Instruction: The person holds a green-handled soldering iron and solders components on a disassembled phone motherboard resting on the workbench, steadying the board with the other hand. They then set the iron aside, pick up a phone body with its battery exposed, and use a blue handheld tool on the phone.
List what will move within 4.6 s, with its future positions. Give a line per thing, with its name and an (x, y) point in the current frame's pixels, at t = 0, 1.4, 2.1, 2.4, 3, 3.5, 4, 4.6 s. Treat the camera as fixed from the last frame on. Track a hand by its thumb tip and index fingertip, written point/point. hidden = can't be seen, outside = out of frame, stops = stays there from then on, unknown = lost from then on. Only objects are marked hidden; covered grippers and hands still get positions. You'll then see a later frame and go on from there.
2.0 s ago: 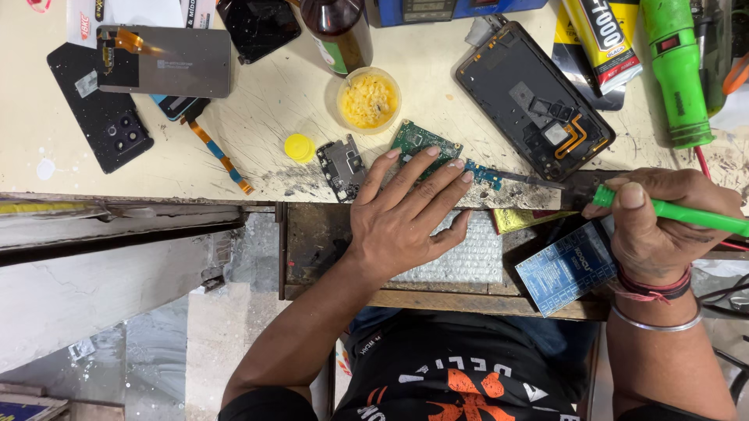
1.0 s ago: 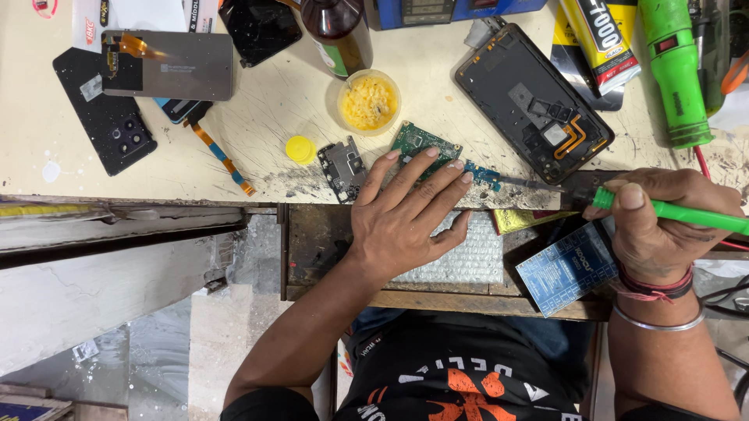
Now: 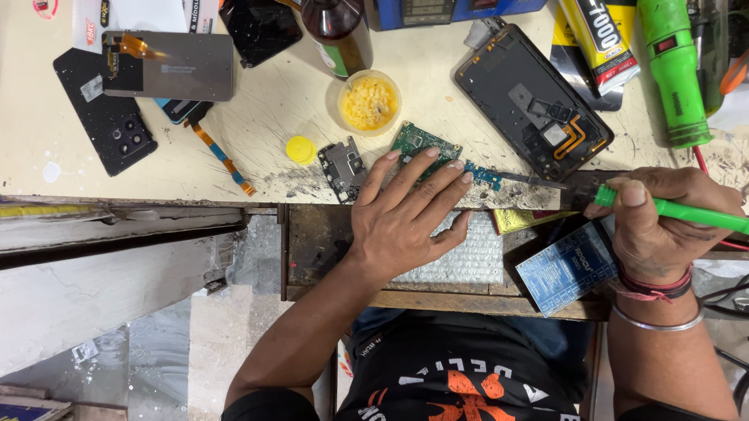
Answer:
green-handled soldering iron: (639, 202) (635, 205) (638, 202) (635, 204) (631, 199) (622, 192) (622, 191) (626, 197)
right hand: (631, 183)/(627, 194) (626, 187)/(619, 198) (619, 181)/(616, 196) (616, 182)/(614, 197) (617, 178)/(609, 192) (606, 172)/(599, 180) (608, 172)/(604, 181) (604, 178)/(601, 185)

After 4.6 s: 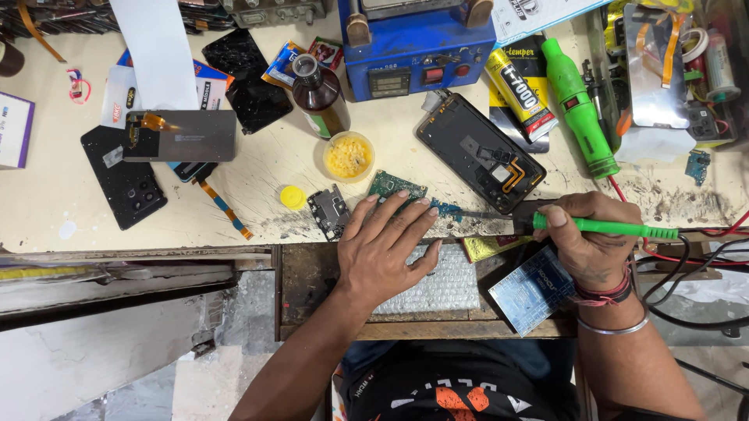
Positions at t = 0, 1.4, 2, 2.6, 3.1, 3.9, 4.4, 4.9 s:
right hand: (552, 208)/(553, 215) (552, 211)/(555, 219) (560, 209)/(565, 223) stops

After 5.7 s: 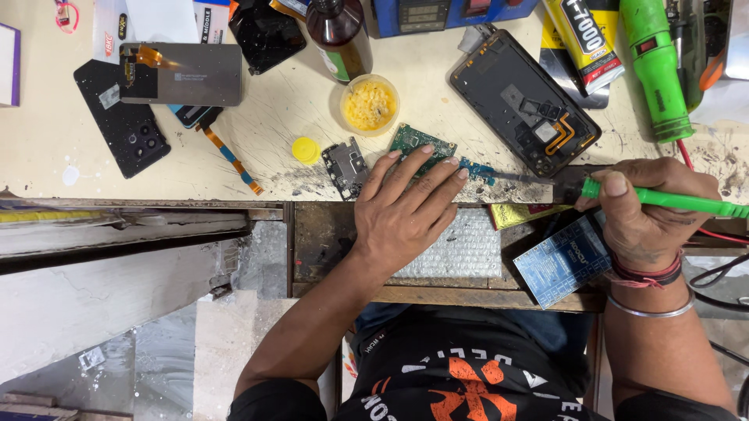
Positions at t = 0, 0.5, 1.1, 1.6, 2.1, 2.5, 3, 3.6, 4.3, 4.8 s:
right hand: (611, 175)/(612, 191) (611, 174)/(610, 190) (611, 174)/(610, 188) (618, 174)/(618, 188) (625, 172)/(620, 186) (624, 172)/(621, 188) (626, 173)/(619, 190) (627, 174)/(623, 184) (625, 174)/(622, 188) (612, 180)/(611, 189)

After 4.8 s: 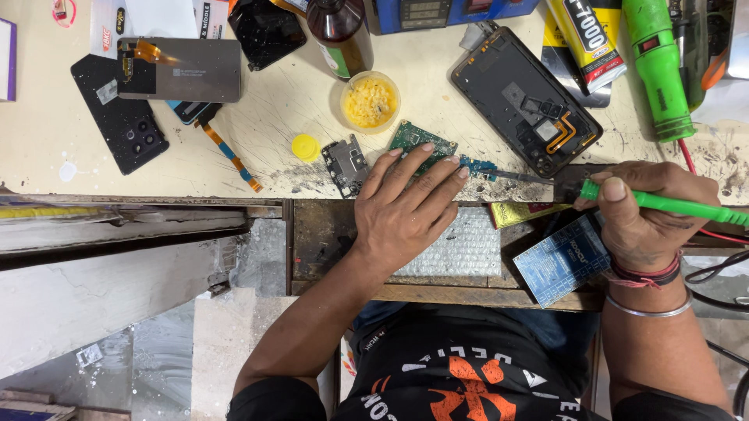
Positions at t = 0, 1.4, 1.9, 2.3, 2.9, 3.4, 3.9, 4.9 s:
green-handled soldering iron: (625, 196) (629, 195) (628, 198) (630, 194) (647, 190) (602, 296) (555, 279) (638, 181)
right hand: (613, 179)/(611, 188) (617, 178)/(613, 188) (613, 180)/(609, 190) (621, 180)/(614, 188) (652, 174)/(648, 177) (564, 293)/(572, 301) (546, 277)/(536, 275) (671, 165)/(663, 168)

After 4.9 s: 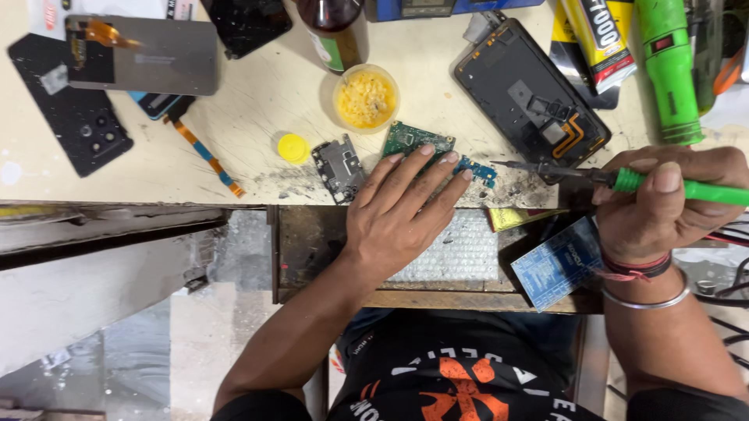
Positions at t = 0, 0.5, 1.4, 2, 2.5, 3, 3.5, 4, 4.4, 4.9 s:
green-handled soldering iron: (638, 184) (635, 183) (615, 160) (618, 154) (622, 154) (616, 151) (619, 152) (617, 155) (608, 163) (608, 174)
left hand: (451, 193)/(465, 174) (461, 214)/(458, 194) (433, 222)/(397, 250) (466, 225)/(447, 221) (457, 223)/(457, 217) (461, 230)/(436, 225) (433, 202)/(435, 210) (439, 205)/(430, 205) (436, 213)/(425, 213) (434, 220)/(424, 220)
right hand: (674, 170)/(663, 170) (673, 168)/(660, 171) (654, 158)/(624, 163) (655, 138)/(634, 152) (651, 138)/(633, 154) (639, 136)/(622, 153) (639, 135)/(621, 152) (623, 138)/(607, 149) (609, 148)/(597, 155) (603, 165)/(594, 165)

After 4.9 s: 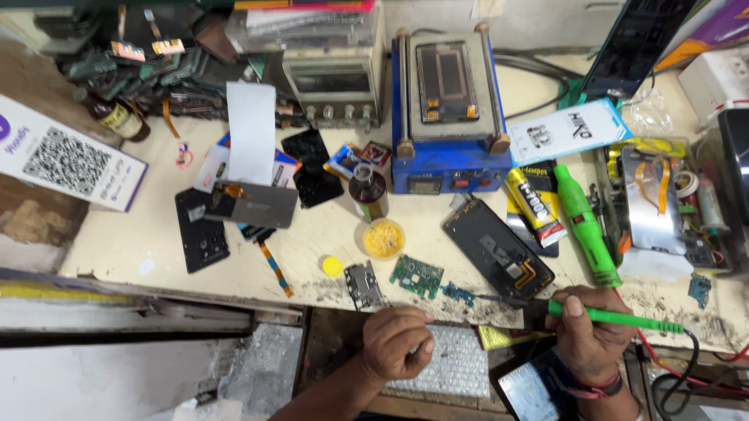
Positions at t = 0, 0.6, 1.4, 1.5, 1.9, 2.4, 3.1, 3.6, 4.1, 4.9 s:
green-handled soldering iron: (580, 311) (579, 300) (579, 294) (580, 294) (589, 292) (585, 286) (591, 289) (588, 299) (590, 302) (589, 308)
left hand: (433, 335)/(426, 336) (438, 328)/(431, 327) (440, 320)/(433, 318) (440, 322)/(434, 318) (452, 342)/(445, 339) (460, 343)/(449, 339) (459, 305)/(452, 303) (455, 305)/(454, 294) (454, 303)/(454, 293) (450, 301)/(451, 291)
right hand: (574, 303)/(569, 302) (574, 286)/(569, 294) (572, 279)/(567, 287) (573, 281)/(567, 286) (587, 281)/(582, 286) (580, 272)/(576, 279) (584, 275)/(577, 287) (583, 283)/(577, 295) (586, 287)/(581, 297) (584, 295)/(579, 302)

